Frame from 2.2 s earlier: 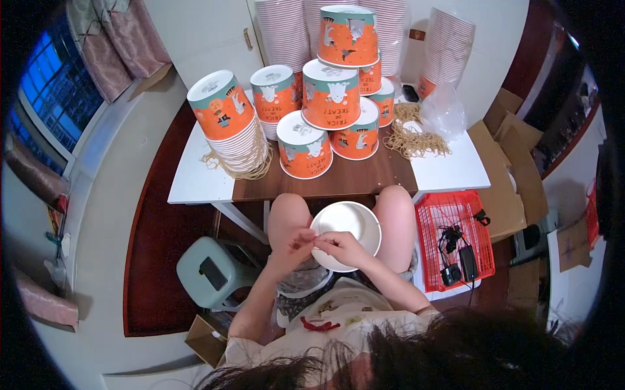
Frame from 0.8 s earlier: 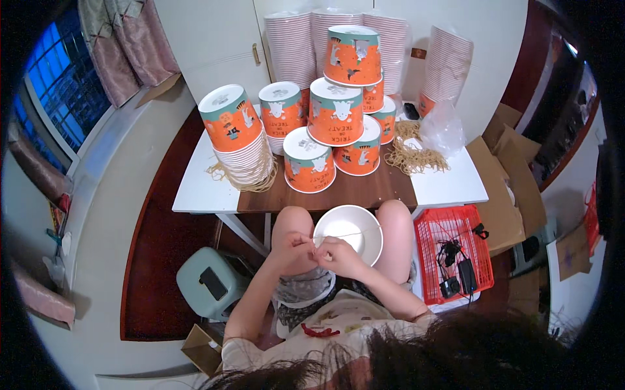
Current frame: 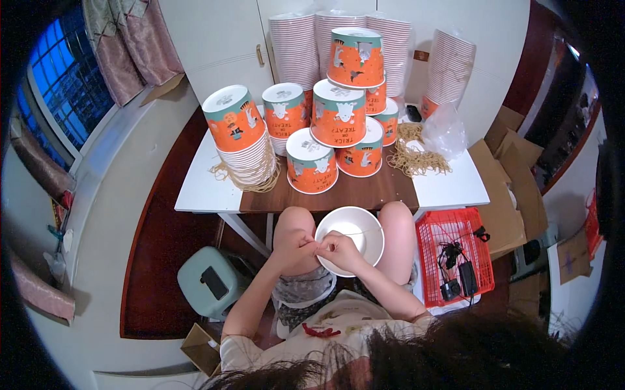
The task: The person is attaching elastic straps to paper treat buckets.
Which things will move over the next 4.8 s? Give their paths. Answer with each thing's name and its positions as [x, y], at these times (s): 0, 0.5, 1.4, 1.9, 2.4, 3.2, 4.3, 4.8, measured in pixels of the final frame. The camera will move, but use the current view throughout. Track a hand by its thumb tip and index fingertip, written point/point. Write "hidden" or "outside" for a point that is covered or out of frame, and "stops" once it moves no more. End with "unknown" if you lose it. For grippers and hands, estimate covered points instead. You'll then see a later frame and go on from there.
tan elastic strap: [321, 243] [318, 250] [317, 249] [316, 250] [318, 253] stops
left hand: [316, 246]/[314, 245] [319, 258]/[317, 254] [314, 255]/[315, 248] stops

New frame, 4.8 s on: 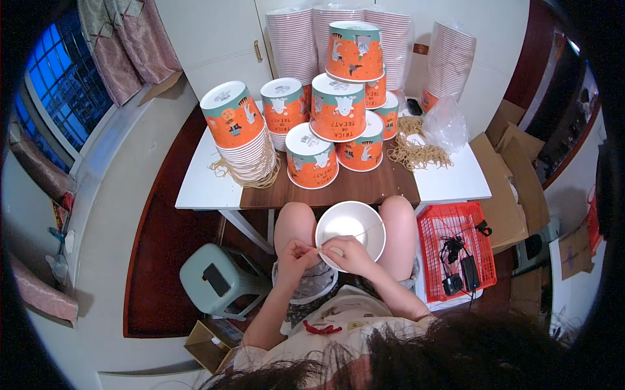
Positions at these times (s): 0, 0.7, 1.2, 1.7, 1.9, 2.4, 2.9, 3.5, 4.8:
orange paper treat bucket: [352, 233] [350, 233] [350, 233] [350, 233] [350, 233] [350, 233] [350, 233] [350, 231] [349, 247]
tan elastic strap: [320, 251] [321, 250] [322, 251] [320, 251] [320, 251] [322, 249] [323, 249] [325, 248] [331, 288]
left hand: [313, 250]/[308, 249] [311, 255]/[314, 247] [318, 255]/[314, 252] [318, 254]/[312, 253] [319, 251]/[318, 249] [316, 252]/[318, 245] [317, 252]/[314, 248] [316, 254]/[314, 251] [326, 281]/[327, 284]
right hand: [326, 252]/[325, 248] [328, 253]/[326, 249] [328, 253]/[324, 250] [326, 252]/[324, 249] [325, 253]/[326, 250] [326, 253]/[327, 250] [332, 251]/[333, 248] [336, 249]/[338, 246] [342, 299]/[337, 296]

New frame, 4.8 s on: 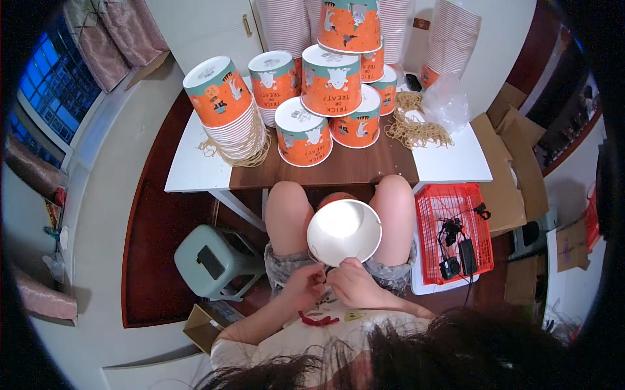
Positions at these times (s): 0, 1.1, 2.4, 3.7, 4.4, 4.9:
orange paper treat bucket: [344, 229] [343, 230] [347, 232] [353, 230] [193, 31] [204, 58]
tan elastic strap: [325, 273] [316, 276] [320, 273] [328, 276] [201, 112] [207, 113]
left hand: [320, 265]/[321, 268] [311, 262]/[308, 267] [313, 268]/[315, 271] [325, 260]/[314, 254] [161, 77]/[159, 79] [181, 92]/[177, 86]
right hand: [336, 285]/[331, 282] [317, 289]/[320, 284] [318, 278]/[317, 282] [329, 305]/[337, 299] [234, 134]/[231, 127] [234, 134]/[230, 127]

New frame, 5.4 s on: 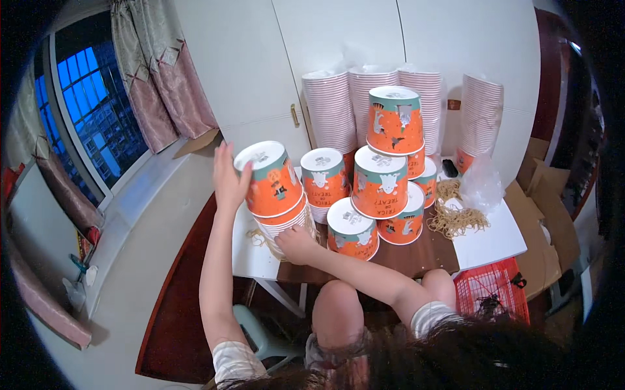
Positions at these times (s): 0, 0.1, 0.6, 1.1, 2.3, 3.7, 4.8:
orange paper treat bucket: [394, 121] [394, 121] [395, 119] [394, 97] [384, 328] [391, 324] [386, 321]
tan elastic strap: hidden hidden hidden hidden [457, 205] [382, 344] [355, 349]
left hand: [247, 165]/[230, 146] [268, 162]/[251, 141] [299, 189]/[288, 171] [344, 233]/[339, 207] [361, 327]/[355, 311] [357, 339]/[350, 325] [355, 353]/[353, 345]
right hand: [284, 249]/[281, 242] [286, 253]/[283, 246] [368, 140]/[368, 117] [422, 85]/[427, 78] [456, 208]/[457, 208] [387, 345]/[385, 341] [366, 345]/[363, 343]

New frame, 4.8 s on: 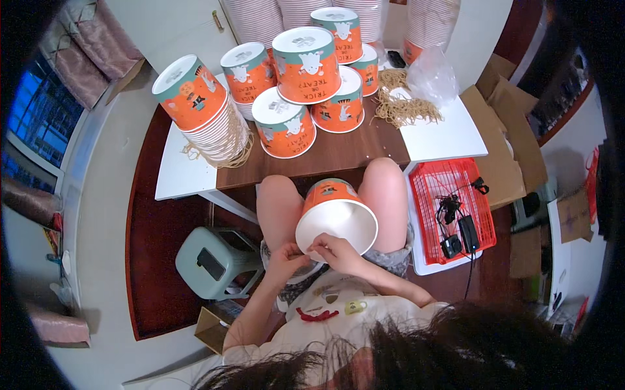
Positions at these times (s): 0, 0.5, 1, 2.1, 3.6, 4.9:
left hand: [308, 258]/[306, 249] [304, 252]/[306, 248] [292, 254]/[291, 253] [307, 263]/[305, 252] [295, 254]/[293, 251] [302, 255]/[300, 248]

